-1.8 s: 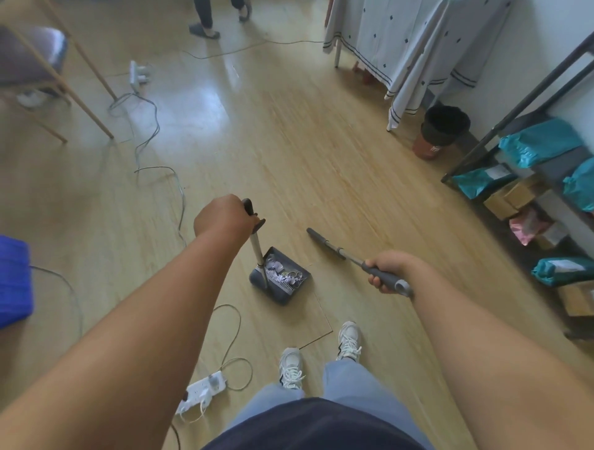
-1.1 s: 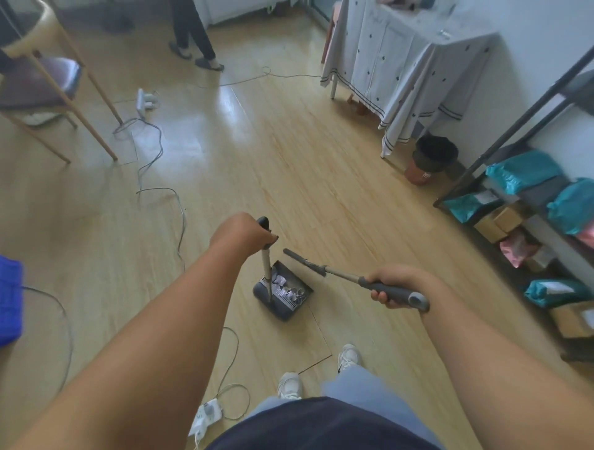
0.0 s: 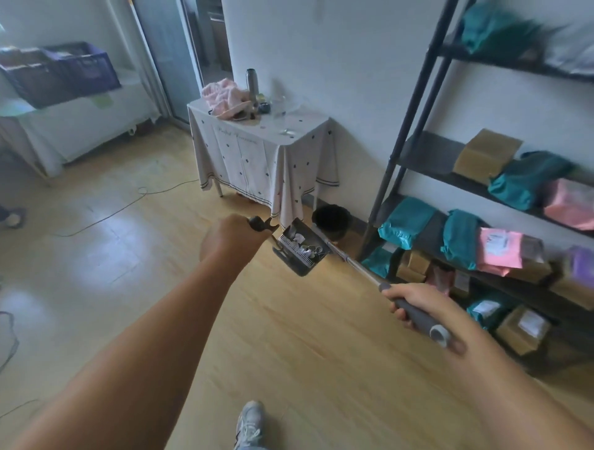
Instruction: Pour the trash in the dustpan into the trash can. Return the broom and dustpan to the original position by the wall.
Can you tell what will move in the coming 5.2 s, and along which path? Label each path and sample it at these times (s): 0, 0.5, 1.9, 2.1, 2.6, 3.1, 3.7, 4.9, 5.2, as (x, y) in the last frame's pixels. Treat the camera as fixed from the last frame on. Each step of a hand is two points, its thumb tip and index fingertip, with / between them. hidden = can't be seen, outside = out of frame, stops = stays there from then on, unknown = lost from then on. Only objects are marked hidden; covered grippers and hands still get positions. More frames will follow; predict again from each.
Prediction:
long-handled dark gray dustpan: (297, 251) (289, 173) (303, 158) (303, 157) (300, 146) (301, 145) (301, 156) (276, 215) (285, 280)
broom with gray grip and metal pole: (367, 273) (343, 213) (335, 197) (332, 200) (326, 202) (323, 192) (323, 206) (304, 237) (319, 291)
crumpled paper scraps: (305, 246) (290, 167) (302, 157) (296, 158) (296, 158) hidden hidden hidden hidden
left hand: (268, 229)/(255, 241) (270, 159)/(258, 166) (281, 181)/(295, 186) (276, 182)/(291, 190) (274, 157)/(283, 164) (279, 160)/(290, 163) (277, 158)/(286, 161) (272, 175)/(266, 170) (289, 228)/(285, 223)
right hand: (383, 296)/(383, 302) (354, 237)/(352, 235) (337, 219)/(336, 218) (333, 223)/(332, 220) (329, 226)/(328, 222) (324, 216)/(326, 209) (322, 225)/(325, 231) (309, 233)/(309, 244) (348, 280)/(332, 283)

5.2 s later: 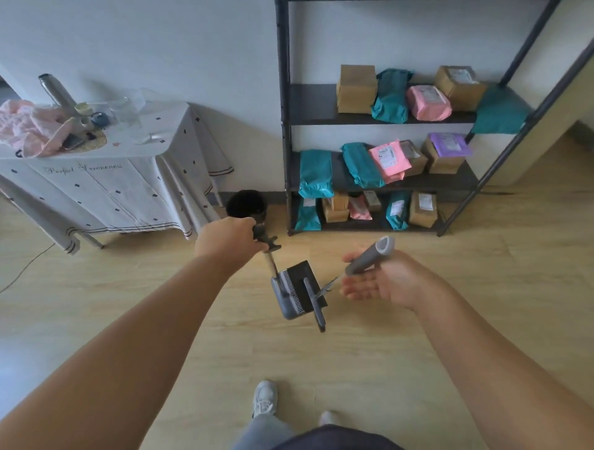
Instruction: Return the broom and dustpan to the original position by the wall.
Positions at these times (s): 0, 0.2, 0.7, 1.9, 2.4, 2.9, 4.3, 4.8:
long-handled dark gray dustpan: (294, 291) (309, 314) (297, 315) hidden (361, 283) (502, 245) outside outside
broom with gray grip and metal pole: (338, 280) (349, 301) (336, 298) (339, 282) (425, 276) outside outside outside
left hand: (266, 239)/(256, 236) (289, 258)/(280, 256) (281, 258)/(275, 248) unknown
right hand: (360, 254)/(344, 266) (377, 294)/(357, 281) (343, 291)/(342, 282) (348, 277)/(347, 275) (442, 265)/(437, 269) outside outside outside

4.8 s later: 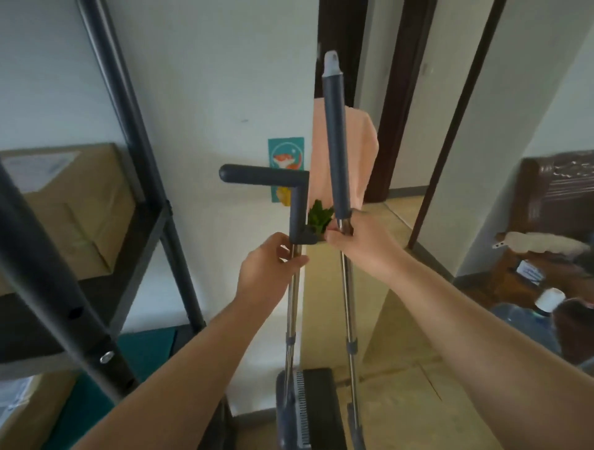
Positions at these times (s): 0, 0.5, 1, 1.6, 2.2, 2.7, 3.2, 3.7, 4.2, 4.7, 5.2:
long-handled dark gray dustpan: (304, 404) (311, 289) (302, 282) (292, 285) (292, 265) (291, 268) (293, 271) (293, 269) (290, 268) (294, 259) (296, 257)
broom with gray grip and metal pole: (348, 283) (340, 220) (331, 218) (326, 203) (326, 183) (320, 191) (318, 195) (315, 195) (316, 199) (327, 194) (318, 168)
left hand: (305, 253)/(294, 247) (309, 209)/(298, 205) (307, 206)/(295, 204) (296, 250)/(293, 249) (295, 214)/(293, 214) (295, 219)/(292, 220) (296, 225)/(291, 227) (296, 225)/(291, 227) (293, 223)/(287, 226) (284, 173)/(272, 167) (285, 161)/(283, 155)
right hand: (326, 232)/(331, 234) (319, 183)/(318, 185) (315, 181)/(314, 181) (310, 160)/(309, 158) (315, 121)/(312, 114) (295, 147)/(304, 152) (289, 156)/(301, 157) (287, 157)/(300, 159) (290, 154)/(301, 160) (308, 159)/(315, 165) (311, 131)/(313, 110)

